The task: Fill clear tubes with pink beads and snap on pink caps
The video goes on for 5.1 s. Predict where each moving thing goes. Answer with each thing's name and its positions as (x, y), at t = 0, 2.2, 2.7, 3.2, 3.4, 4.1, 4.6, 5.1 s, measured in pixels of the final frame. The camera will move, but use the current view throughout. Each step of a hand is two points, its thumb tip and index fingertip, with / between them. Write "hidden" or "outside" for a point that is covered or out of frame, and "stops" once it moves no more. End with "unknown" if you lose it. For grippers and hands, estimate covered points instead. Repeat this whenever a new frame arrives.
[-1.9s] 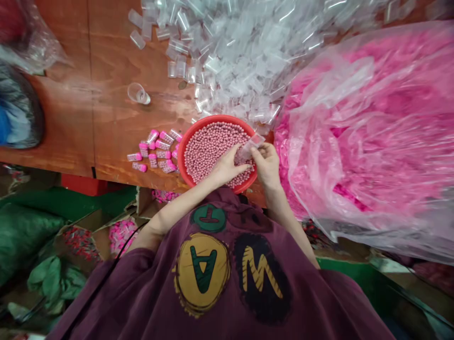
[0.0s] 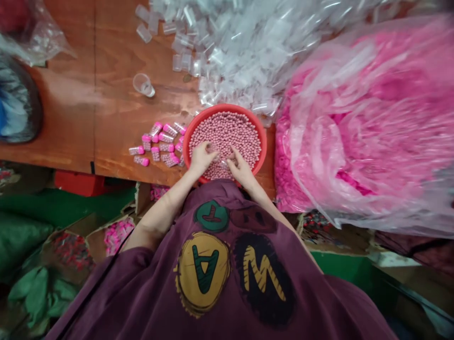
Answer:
pink cap: hidden hidden hidden hidden (313, 173) (284, 153) hidden hidden
large plastic bag of pink caps: (369, 127) (350, 138) (348, 132) (364, 127) stops
left hand: (219, 152)/(217, 147) (291, 167)/(290, 163) (285, 168)/(287, 163) (289, 179)/(289, 173) (266, 176)/(268, 174) (210, 166)/(215, 164) (227, 165)/(235, 157) (233, 166)/(238, 165)
right hand: (223, 159)/(224, 148) (299, 178)/(297, 180) (296, 168)/(292, 165) (313, 164)/(316, 161) (322, 166)/(322, 163) (284, 157)/(279, 153) (238, 165)/(237, 155) (238, 165)/(243, 161)

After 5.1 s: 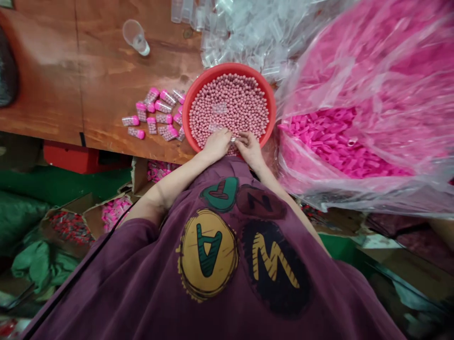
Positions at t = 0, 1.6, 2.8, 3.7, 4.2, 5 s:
clear plastic tube: (233, 140) (231, 132) (237, 136) (237, 138) (234, 146) (227, 151)
pink cap: hidden (244, 118) (246, 126) (243, 126) (235, 139) (231, 145)
left hand: (225, 141)/(230, 140) (240, 120)/(244, 121) (248, 127)/(250, 125) (240, 121)/(242, 129) (241, 143)/(238, 136) (229, 142)/(235, 146)
right hand: (230, 140)/(235, 135) (249, 119)/(245, 112) (243, 131)/(240, 128) (222, 152)/(236, 121) (227, 151)/(231, 139) (219, 152)/(223, 141)

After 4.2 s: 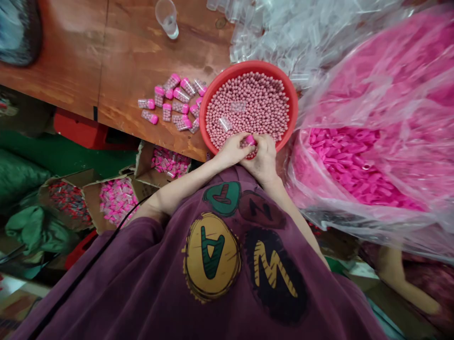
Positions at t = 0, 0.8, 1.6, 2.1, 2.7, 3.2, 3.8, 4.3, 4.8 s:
clear plastic tube: (225, 124) (225, 124) (239, 127) (242, 127) (247, 128) (251, 137) (249, 132) (253, 139) (248, 144)
pink cap: hidden hidden hidden hidden hidden (278, 123) (258, 122) (258, 128) (257, 138)
left hand: (255, 146)/(254, 137) (243, 143)/(248, 148) (233, 132)/(237, 128) (226, 126)/(225, 130) (246, 134)/(249, 128) (253, 126)/(263, 132) (260, 128)/(257, 130) (263, 131)/(260, 134) (265, 133)/(255, 145)
right hand: (238, 151)/(246, 139) (231, 151)/(237, 141) (234, 132)/(238, 128) (257, 138)/(256, 135) unknown

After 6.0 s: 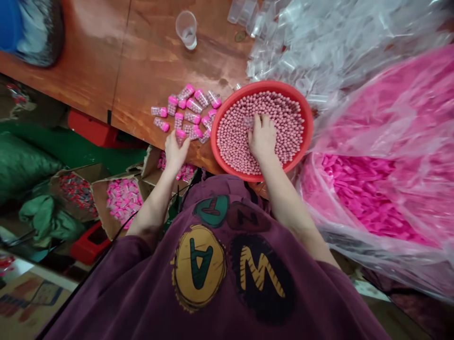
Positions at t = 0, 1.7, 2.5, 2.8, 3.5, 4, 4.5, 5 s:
clear plastic tube: (250, 122) hidden (268, 147) (263, 150) (257, 153) (254, 154) (186, 140) (183, 144)
pink cap: hidden (365, 192) (283, 138) (269, 145) (264, 150) (258, 149) hidden hidden
right hand: (249, 131)/(250, 118) (368, 183)/(369, 182) (282, 145)/(283, 137) (275, 150)/(267, 146) (261, 158)/(266, 148) (243, 160)/(255, 145) (245, 156)/(245, 148) (256, 160)/(251, 160)

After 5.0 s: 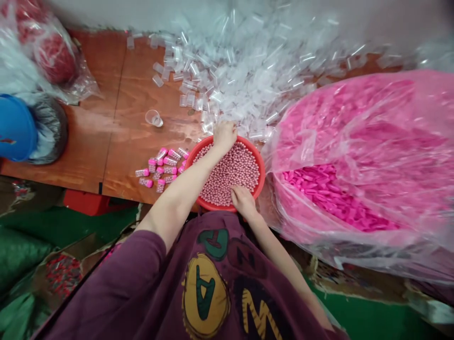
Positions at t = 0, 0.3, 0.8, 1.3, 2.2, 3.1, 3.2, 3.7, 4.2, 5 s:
clear plastic tube: hidden hidden (225, 168) (219, 169) (226, 181) (224, 185) (224, 182) (224, 184) (222, 186) (225, 188)
pink cap: hidden hidden hidden hidden (233, 174) (231, 174) (233, 176) (226, 178) stops
left hand: (233, 131)/(233, 128) (238, 130)/(239, 126) (222, 172)/(226, 165) (218, 177)/(223, 178) (226, 175)/(231, 175) (220, 180)/(228, 179) (222, 179)/(228, 176) (228, 177)/(229, 176) (227, 181)/(226, 180) (227, 182)/(227, 180)
right hand: (230, 191)/(226, 192) (235, 186)/(231, 185) (227, 166)/(227, 165) (296, 177)/(292, 178) (239, 178)/(233, 172) (228, 178)/(230, 173) (230, 178)/(231, 173) (228, 184)/(224, 176) (223, 188)/(228, 174) (216, 191)/(223, 174)

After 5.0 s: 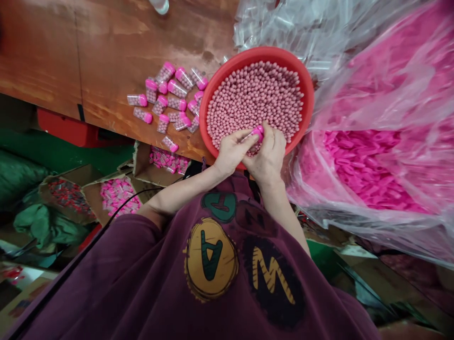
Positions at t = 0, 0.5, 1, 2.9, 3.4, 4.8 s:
clear plastic tube: hidden hidden hidden hidden (260, 110) (258, 130)
pink cap: (258, 132) (255, 134) (249, 137) hidden hidden hidden
left hand: (259, 133)/(260, 131) (254, 135)/(255, 133) (249, 136)/(250, 137) unknown
right hand: (239, 143)/(255, 122) (257, 135)/(255, 127) (248, 141)/(246, 133) (243, 147)/(236, 146) (262, 119)/(261, 116) unknown

